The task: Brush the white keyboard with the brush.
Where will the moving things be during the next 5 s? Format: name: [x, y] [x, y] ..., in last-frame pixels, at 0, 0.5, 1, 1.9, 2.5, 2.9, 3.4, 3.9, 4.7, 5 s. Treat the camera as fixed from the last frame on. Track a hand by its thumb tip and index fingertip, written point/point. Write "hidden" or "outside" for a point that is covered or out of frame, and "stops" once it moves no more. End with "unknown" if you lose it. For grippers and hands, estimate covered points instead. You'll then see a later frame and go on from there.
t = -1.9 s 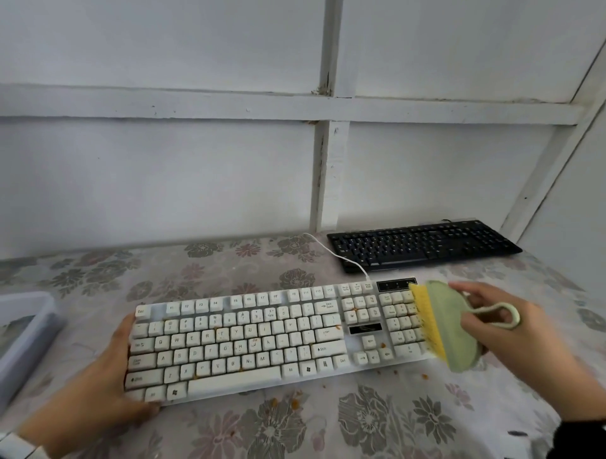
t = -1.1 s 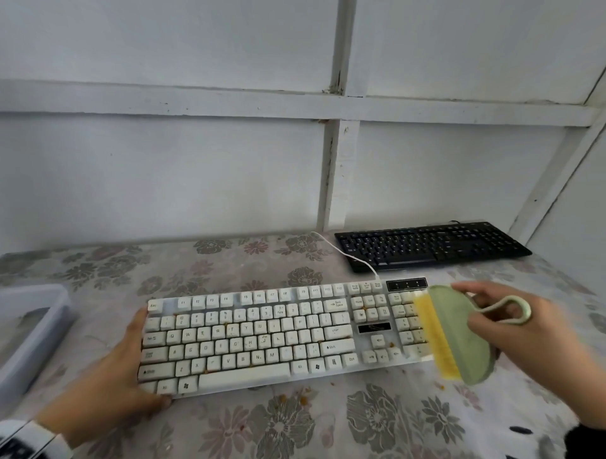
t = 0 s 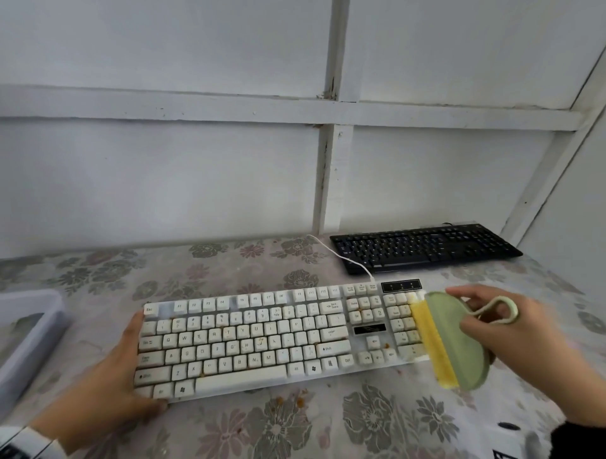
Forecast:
green brush with yellow bristles: [453, 340] [435, 345] [432, 334] [437, 301] [430, 341] [421, 350] [424, 358] [395, 324] [408, 322] [400, 337]
left hand: [170, 409]/[160, 303] [164, 411]/[158, 301] [167, 411]/[157, 302] [169, 409]/[157, 303] [170, 410]/[156, 299] [170, 410]/[158, 301] [167, 411]/[159, 303] [170, 406]/[153, 299] [173, 397]/[147, 306] [173, 398]/[152, 299]
right hand: [463, 322]/[440, 296] [448, 330]/[427, 304] [443, 324]/[425, 299] [452, 290]/[432, 265] [439, 318]/[417, 298] [426, 332]/[406, 313] [430, 339]/[409, 320] [403, 313]/[385, 294] [417, 307]/[398, 285] [408, 327]/[390, 308]

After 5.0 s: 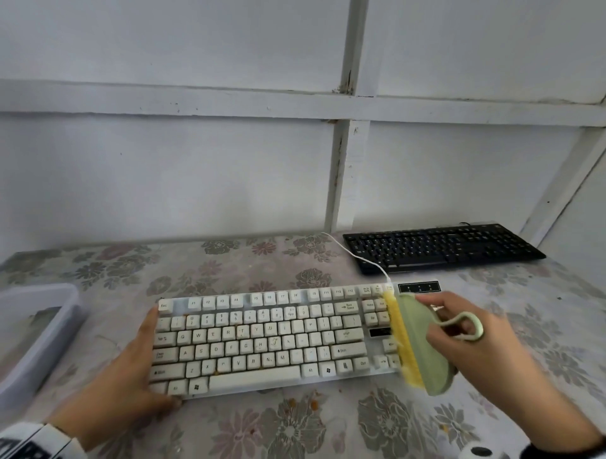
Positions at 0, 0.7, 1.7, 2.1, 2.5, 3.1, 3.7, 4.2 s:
green brush with yellow bristles: [420, 343] [412, 357] [418, 367] [384, 307] [401, 337] [403, 325] [391, 321] [392, 378]
left hand: [187, 395]/[166, 296] [186, 394]/[161, 301] [184, 407]/[164, 296] [184, 407]/[165, 297] [185, 396]/[162, 299] [185, 398]/[163, 297] [182, 403]/[167, 295] [191, 393]/[166, 298]
right hand: [428, 332]/[411, 312] [417, 333]/[399, 315] [424, 347]/[403, 329] [395, 296]/[376, 271] [409, 314]/[389, 297] [415, 308]/[397, 285] [404, 305]/[384, 286] [399, 345]/[377, 332]

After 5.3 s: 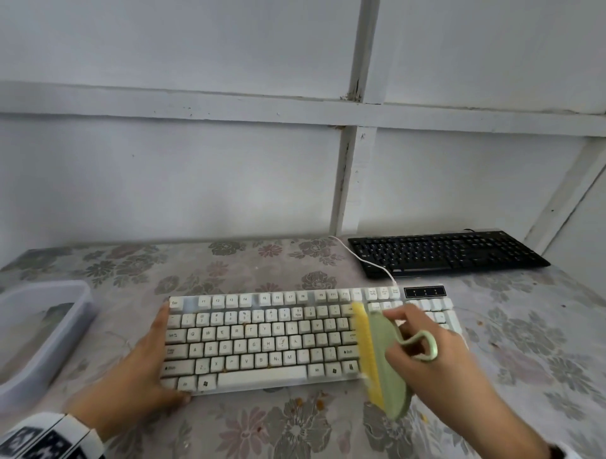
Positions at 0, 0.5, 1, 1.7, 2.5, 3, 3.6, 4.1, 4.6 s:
green brush with yellow bristles: [383, 362] [369, 311] [376, 331] [361, 310] [345, 300] [353, 362] [354, 362] [350, 386] [321, 339]
right hand: [389, 349]/[375, 334] [378, 295]/[358, 269] [383, 308]/[364, 288] [372, 298]/[352, 272] [353, 288]/[334, 258] [357, 322]/[337, 309] [360, 325]/[340, 311] [352, 347]/[332, 335] [325, 318]/[309, 295]

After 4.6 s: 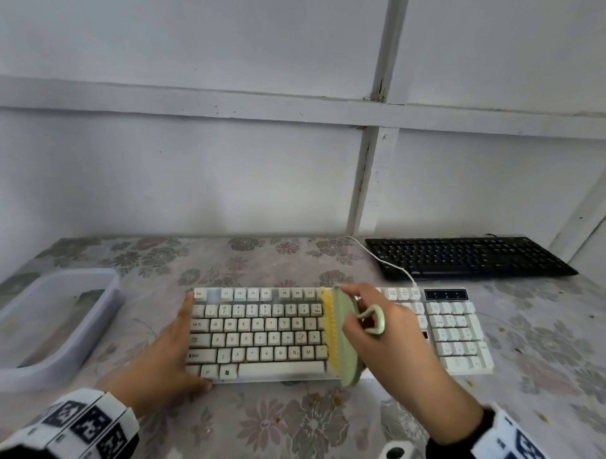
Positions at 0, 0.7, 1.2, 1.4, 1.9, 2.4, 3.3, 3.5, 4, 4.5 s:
green brush with yellow bristles: [343, 335] [340, 350] [340, 324] [341, 373] [321, 332] [330, 311] [331, 388] [326, 334] [316, 384] [308, 365]
right hand: [347, 314]/[331, 291] [345, 328]/[326, 309] [345, 304]/[330, 282] [347, 348]/[328, 333] [330, 311]/[316, 295] [341, 294]/[325, 269] [335, 354]/[317, 341] [339, 308]/[318, 284] [320, 349]/[298, 332] [315, 345]/[296, 326]

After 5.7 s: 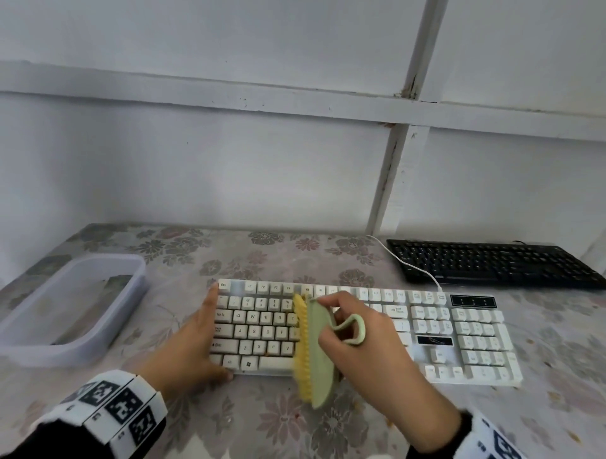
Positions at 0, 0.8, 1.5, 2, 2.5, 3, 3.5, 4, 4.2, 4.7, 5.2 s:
green brush with yellow bristles: [315, 351] [323, 384] [317, 328] [296, 377] [296, 332] [294, 324] [288, 297] [288, 308] [278, 319] [286, 311] [284, 298]
right hand: [324, 330]/[308, 311] [329, 335]/[310, 321] [330, 297]/[315, 275] [300, 345]/[282, 323] [305, 319]/[290, 295] [299, 306]/[289, 284] [294, 284]/[286, 257] [302, 289]/[288, 261] [285, 302]/[275, 278] [295, 298]/[284, 271] [297, 283]/[285, 252]

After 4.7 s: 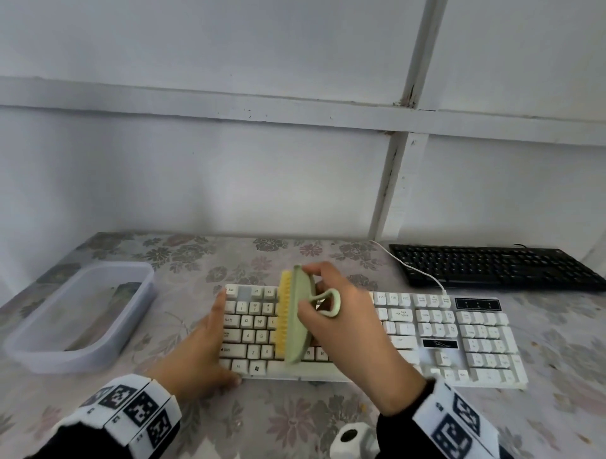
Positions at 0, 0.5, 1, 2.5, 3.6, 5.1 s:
green brush with yellow bristles: [294, 315] [292, 302] [267, 391] [256, 295] [249, 317] [248, 294]
right hand: [303, 302]/[292, 276] [304, 287]/[292, 258] [271, 351]/[253, 330] [265, 281]/[253, 254] [249, 299]/[239, 271] [242, 290]/[242, 297]

